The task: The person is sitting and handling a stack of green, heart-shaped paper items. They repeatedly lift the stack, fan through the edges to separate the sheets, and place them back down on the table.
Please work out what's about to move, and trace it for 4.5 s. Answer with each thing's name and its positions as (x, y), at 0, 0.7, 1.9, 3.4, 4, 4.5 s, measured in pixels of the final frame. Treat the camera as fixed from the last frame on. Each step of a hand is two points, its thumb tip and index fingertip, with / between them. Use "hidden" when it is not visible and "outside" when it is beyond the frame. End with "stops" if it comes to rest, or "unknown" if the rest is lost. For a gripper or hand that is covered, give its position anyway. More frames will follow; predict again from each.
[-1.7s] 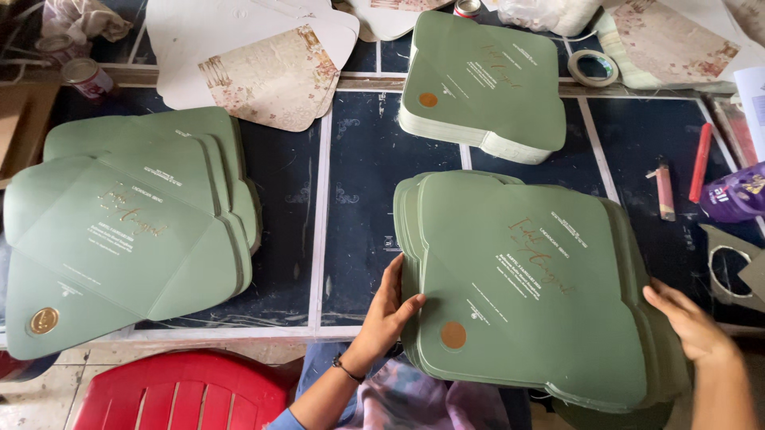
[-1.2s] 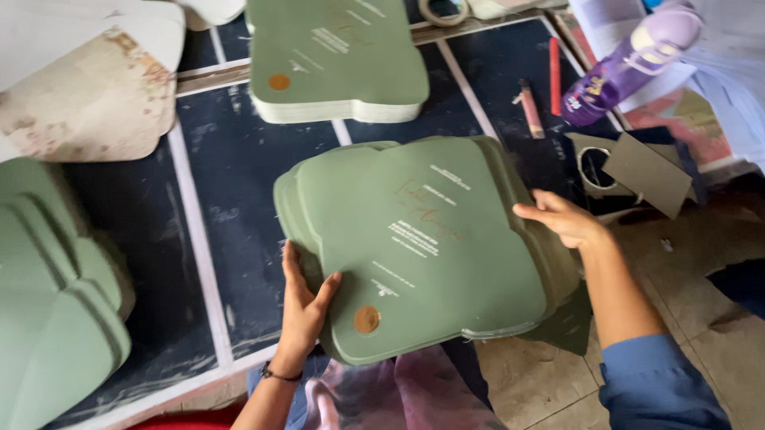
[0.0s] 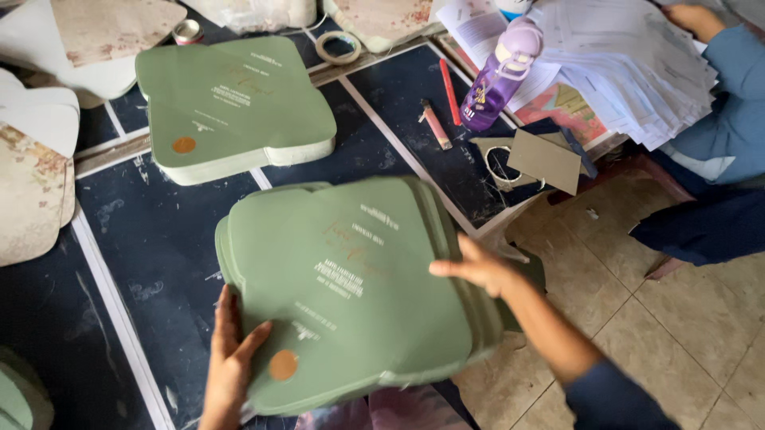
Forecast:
stack of green envelope sheets: (353, 287) (347, 297) (372, 314) (377, 317) (357, 315) (239, 225)
left hand: (267, 332)/(230, 296) (241, 331)/(229, 297) (301, 354)/(244, 314) (260, 387)/(294, 360) (280, 411)/(278, 375) (172, 359)/(155, 319)
right hand: (433, 273)/(462, 242) (436, 298)/(436, 275) (462, 312)/(448, 305) (477, 304)/(455, 290) (460, 320)/(457, 273) (394, 252)/(406, 197)

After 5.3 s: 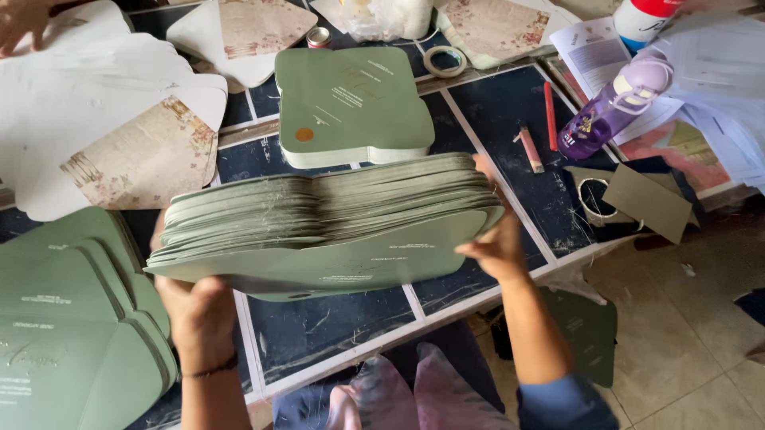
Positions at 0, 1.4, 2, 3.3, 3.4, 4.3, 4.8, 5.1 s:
stack of green envelope sheets: (329, 233) (341, 227) (348, 223) (355, 52) (352, 69) (355, 79) stops
stack of green envelope sheets: (66, 334) (66, 334) (66, 334) (66, 334) (66, 334) (66, 334) (81, 298) (85, 288)
left hand: (219, 286)/(181, 209) (270, 271)/(261, 249) (306, 274)/(277, 242) (298, 33)/(284, 37) (293, 53)/(284, 60) outside outside (1, 375)/outside
right hand: (457, 249)/(479, 183) (438, 254)/(451, 202) (429, 263)/(438, 221) (397, 85)/(409, 104) (393, 89)/(408, 112) (467, 246)/(475, 231) stops

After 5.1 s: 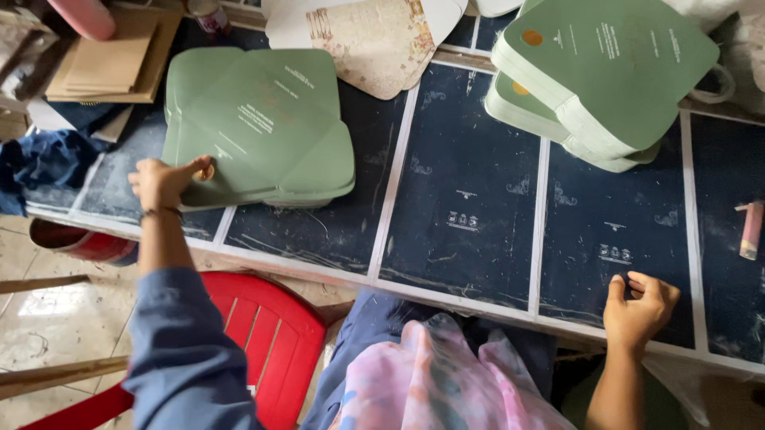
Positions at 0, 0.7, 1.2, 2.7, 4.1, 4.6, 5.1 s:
stack of green envelope sheets: (257, 129) (276, 128) (345, 252) (556, 215) (515, 208) (506, 210) (489, 270)
left hand: (217, 163)/(149, 175) (215, 172)/(211, 172) (273, 325)/(302, 314) (480, 229)/(484, 199) (480, 234)/(474, 193) (465, 259)/(456, 225) (450, 300)/(418, 306)
right hand: (624, 283)/(633, 277) (624, 279)/(630, 272) (411, 196)/(423, 185) (681, 304)/(741, 276) (577, 295)/(613, 274) (574, 325)/(600, 311) (599, 364)/(593, 349)

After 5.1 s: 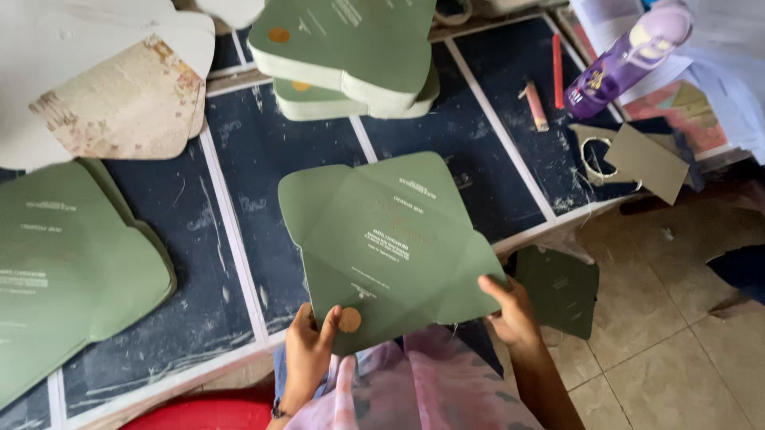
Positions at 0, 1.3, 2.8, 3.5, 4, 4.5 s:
stack of green envelope sheets: (388, 248) (366, 270) (338, 283) (330, 281) (332, 284) (333, 268)
left hand: (338, 317)/(313, 341) (331, 365)/(329, 375) (359, 405)/(341, 370) (342, 376)/(365, 382) (332, 380)/(339, 385) (326, 357)/(320, 344)
right hand: (483, 286)/(478, 275) (483, 300)/(469, 291) (452, 320)/(447, 304) (426, 329)/(443, 350) (440, 322)/(452, 339) (453, 295)/(465, 289)

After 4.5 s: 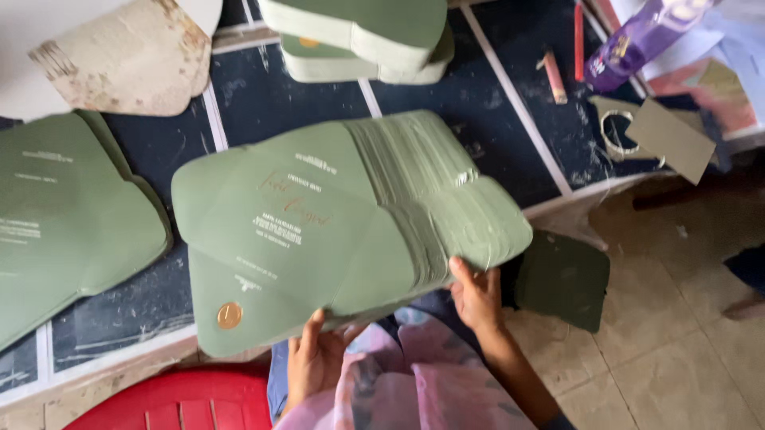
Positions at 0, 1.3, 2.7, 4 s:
stack of green envelope sheets: (335, 229) (342, 221) (349, 219) (356, 199)
left hand: (324, 319)/(318, 305) (397, 101)/(384, 127) (396, 109)/(385, 127) (372, 103)/(375, 127)
right hand: (460, 264)/(472, 260) (483, 258)/(482, 250) (488, 261)/(503, 261) (475, 152)/(468, 151)

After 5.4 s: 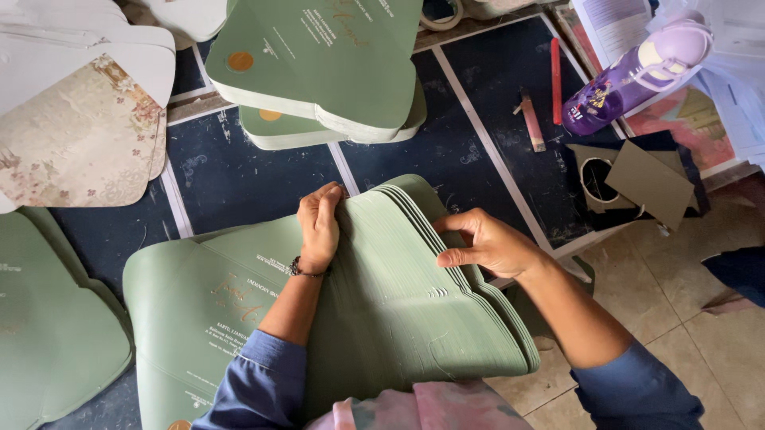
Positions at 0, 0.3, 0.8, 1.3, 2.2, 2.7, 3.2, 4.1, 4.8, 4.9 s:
stack of green envelope sheets: (325, 311) (326, 310) (326, 313) (324, 314) (328, 311) (324, 313) (324, 314) (325, 311) (301, 323) (300, 326)
left hand: (336, 194)/(343, 214) (333, 197)/(340, 217) (334, 197)/(342, 216) (335, 196)/(342, 216) (332, 202)/(341, 216) (334, 202)/(342, 217) (334, 204)/(342, 217) (343, 200)/(356, 206) (320, 198)/(331, 215) (316, 198)/(328, 216)
right hand: (435, 271)/(421, 243) (435, 271)/(421, 247) (435, 276)/(419, 246) (440, 269)/(424, 234) (425, 280)/(411, 243) (432, 264)/(413, 236) (423, 283)/(413, 245) (434, 278)/(416, 217) (416, 266)/(418, 257) (404, 273)/(407, 260)

